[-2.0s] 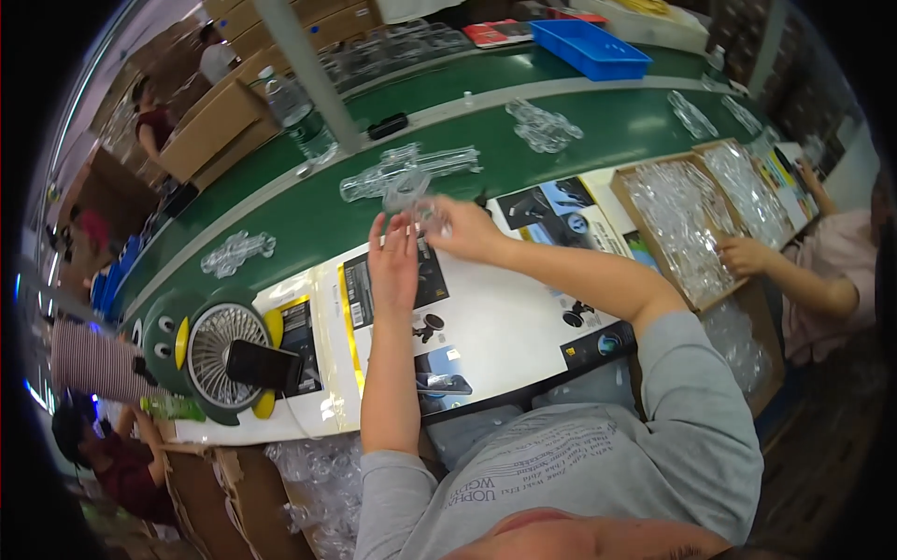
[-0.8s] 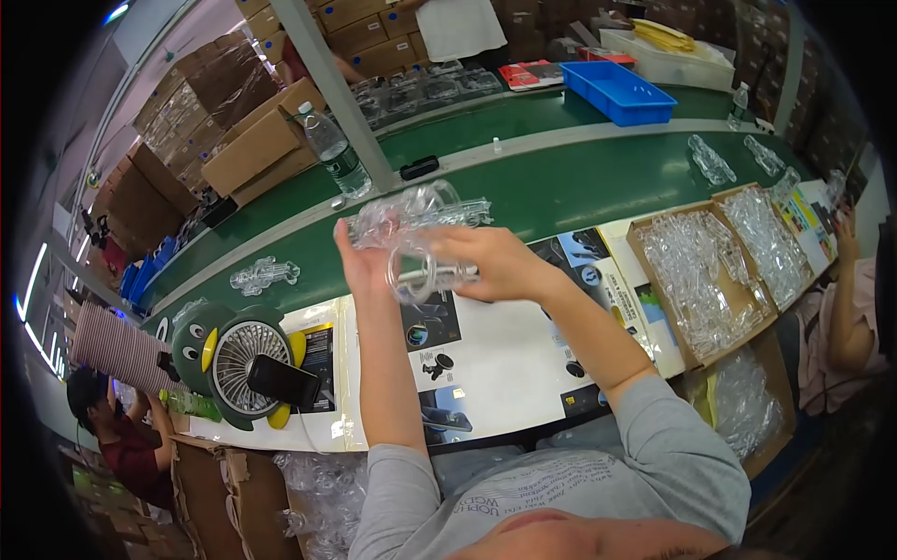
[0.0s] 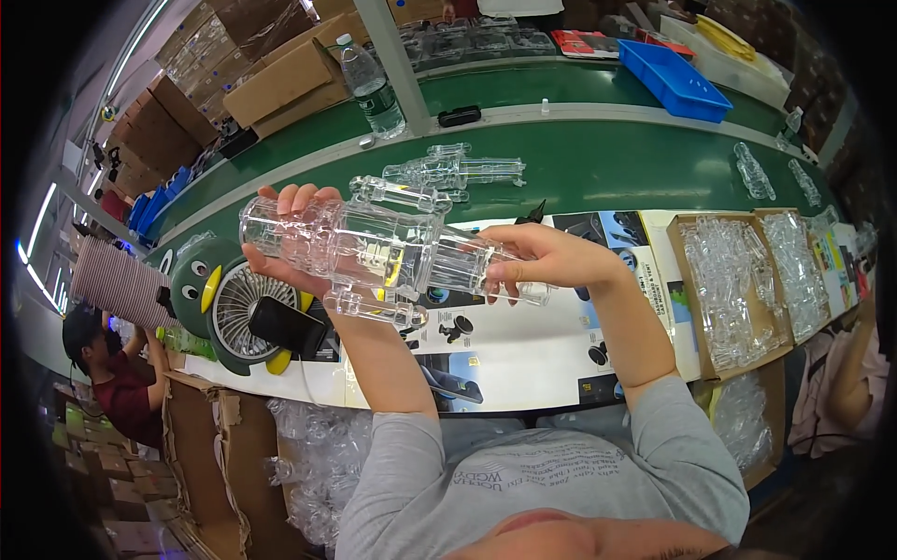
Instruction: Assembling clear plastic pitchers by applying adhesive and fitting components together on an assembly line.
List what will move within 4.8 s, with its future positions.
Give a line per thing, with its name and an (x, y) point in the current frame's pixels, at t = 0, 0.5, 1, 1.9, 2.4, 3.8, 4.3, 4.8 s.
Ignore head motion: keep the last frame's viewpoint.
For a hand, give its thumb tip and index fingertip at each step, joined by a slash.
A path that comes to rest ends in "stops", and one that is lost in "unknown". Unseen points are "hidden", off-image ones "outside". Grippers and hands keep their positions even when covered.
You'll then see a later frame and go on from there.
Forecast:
clear plastic flanged leg-shaped base: (476, 269) (475, 271) (471, 275) (450, 296) (446, 235) (672, 160) stops
clear plastic figure body with arms: (341, 248) (338, 249) (336, 255) (340, 288) (367, 245) (613, 157) stops
left hand: (242, 252)/(260, 190) (239, 262)/(254, 194) (236, 274)/(250, 201) (225, 330)/(240, 234) (381, 276)/(303, 195) (445, 258)/(394, 188) (356, 459)/(362, 448) (341, 418)/(335, 406)
right hand: (489, 273)/(464, 254) (487, 281)/(464, 263) (485, 299)/(458, 259) (475, 309)/(456, 270) (511, 260)/(491, 188) (573, 169)/(548, 142) (563, 211)/(554, 200) (561, 214)/(551, 202)

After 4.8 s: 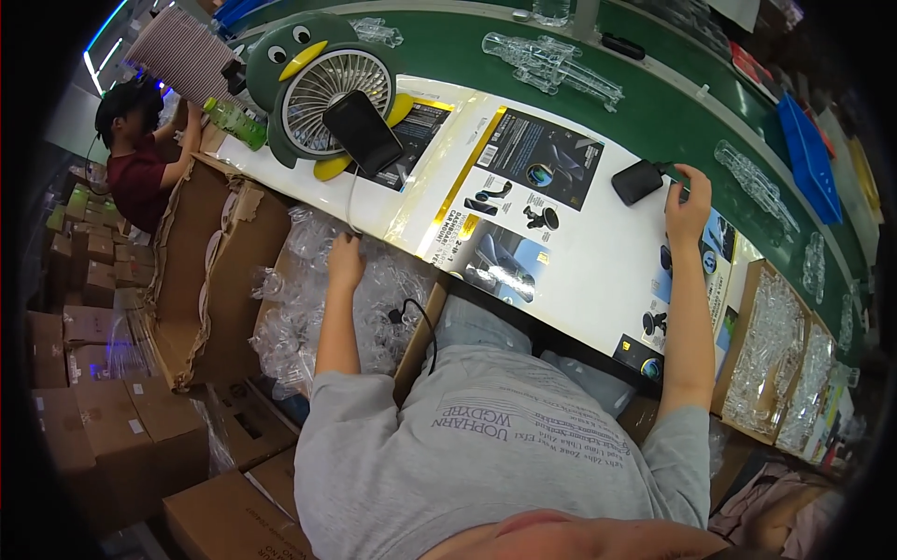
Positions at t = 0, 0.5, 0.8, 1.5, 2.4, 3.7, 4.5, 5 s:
black glue squeeze bottle: (638, 181) (638, 181) (632, 165) (728, 121) (772, 199) hidden (758, 211) (762, 212)
clear plastic flanged leg-shaped base: hidden hidden (280, 257) (493, 195) (622, 176) (631, 192) (629, 201) (637, 200)
left hand: (357, 255)/(357, 240) (339, 271)/(324, 248) (322, 265)/(315, 231) (472, 206)/(490, 194) (637, 169)/(638, 160) (642, 220)/(651, 175) (642, 225)/(652, 179) (649, 221)/(653, 179)
right hand: (683, 182)/(681, 166) (656, 185)/(642, 158) (613, 184)/(601, 166) (711, 116)/(737, 103) (821, 207)/(793, 179) unknown

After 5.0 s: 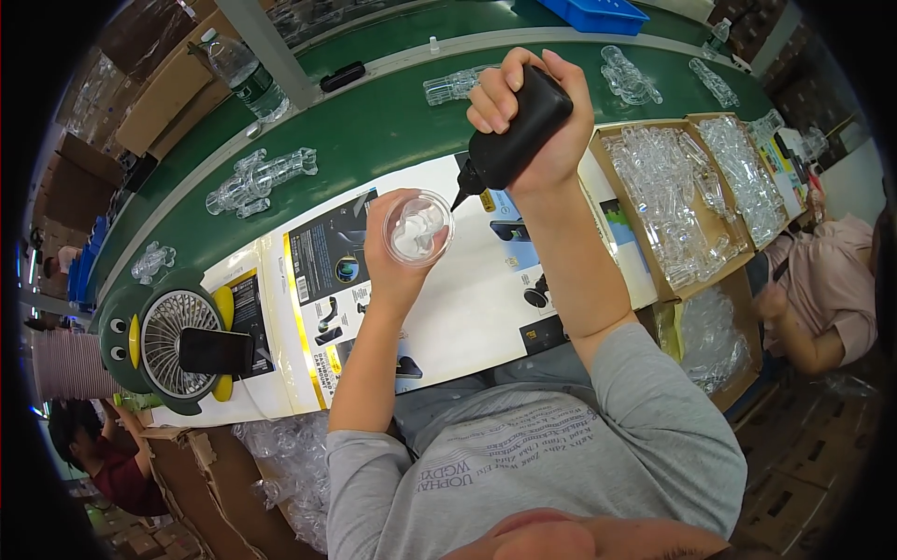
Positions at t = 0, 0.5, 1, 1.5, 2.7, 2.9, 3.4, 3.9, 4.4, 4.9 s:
black glue squeeze bottle: (517, 130) (524, 125) (531, 121) hidden (527, 126) (526, 128) (520, 135) (519, 136) (510, 146) (495, 163)
clear plastic flanged leg-shaped base: (418, 228) (422, 224) (419, 213) (423, 216) (435, 260) (436, 264) (435, 271) (444, 276) (454, 290) (459, 303)
left hand: (447, 231)/(414, 197) (449, 239)/(409, 205) (441, 234)/(403, 193) (420, 229)/(406, 192) (424, 248)/(429, 233) (427, 253)/(434, 238) (430, 253)/(440, 247) (435, 256)/(451, 252) (444, 266)/(463, 271) (459, 279)/(471, 283)

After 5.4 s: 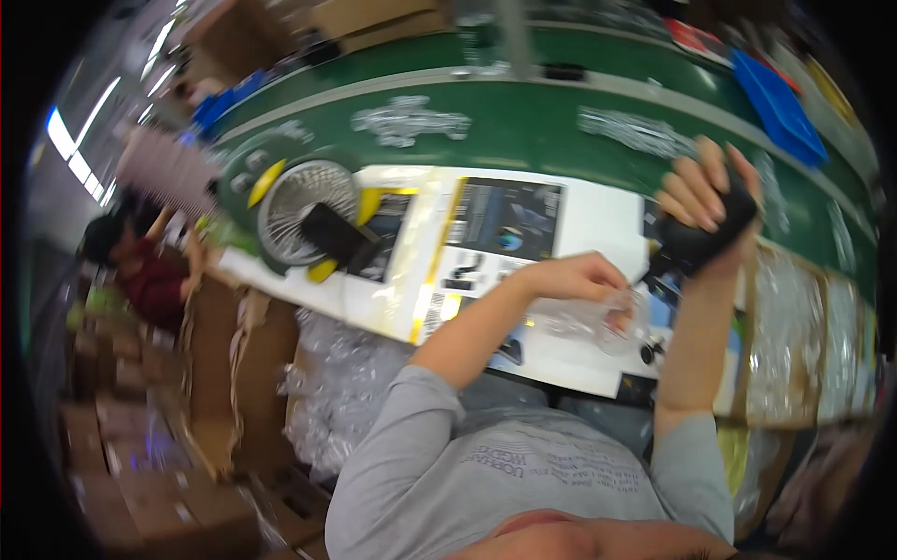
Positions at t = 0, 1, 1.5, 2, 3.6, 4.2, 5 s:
black glue squeeze bottle: (704, 227) (626, 200) (617, 209) stops
clear plastic flanged leg-shaped base: (596, 318) (556, 196) (563, 196) (563, 194) (547, 191) (547, 192) (580, 211)
left hand: (619, 304)/(623, 315) (537, 157)/(569, 167) (548, 162)/(574, 172) (555, 169)/(572, 171) (530, 158)/(557, 160) (529, 157)/(555, 159) (559, 174)/(581, 173)
right hand: (728, 146)/(726, 189) (628, 194)/(614, 185) (620, 217)/(608, 211) (612, 221)/(604, 203) (563, 357)/(551, 323) (576, 338)/(565, 315) (574, 265)/(583, 227)

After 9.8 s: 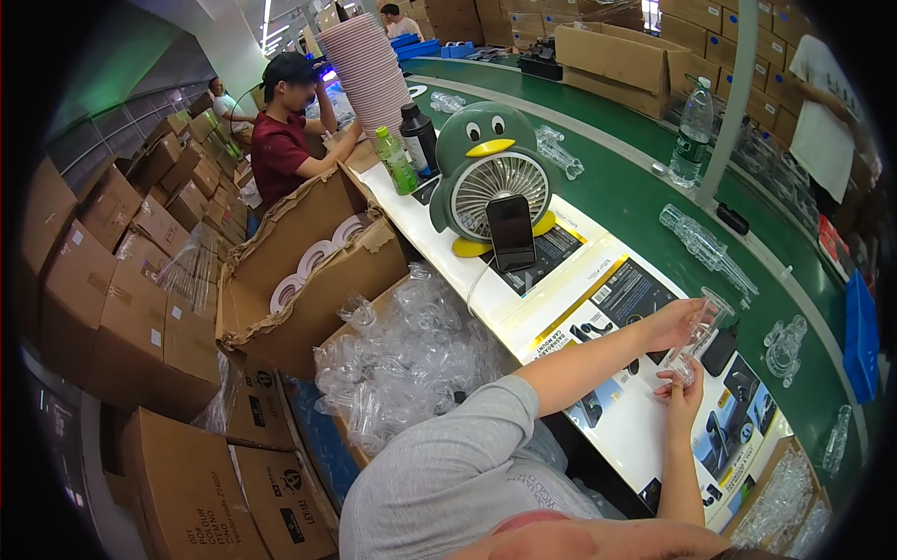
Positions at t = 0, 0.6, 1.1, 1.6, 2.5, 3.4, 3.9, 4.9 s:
clear plastic flanged leg-shaped base: (697, 336) (699, 337) (701, 335) (704, 333) (709, 364) (793, 343) (815, 333) (713, 302)
clear plastic figure body with arms: (783, 350) (783, 350) (783, 350) (783, 350) (783, 350) (778, 320) (812, 286) (765, 274)
left hand: (702, 297)/(714, 311) (704, 301)/(716, 314) (706, 303)/(716, 312) (706, 306)/(717, 316) (700, 310)/(710, 314) (688, 296)/(700, 303) (681, 279)/(693, 284) (699, 206)/(706, 186)
right hand: (678, 370)/(681, 356) (679, 373)/(685, 355) (680, 373)/(685, 355) (683, 371)/(688, 354) (677, 365)/(691, 351) (791, 314)/(782, 312) (817, 331)/(807, 309) (708, 338)/(725, 319)

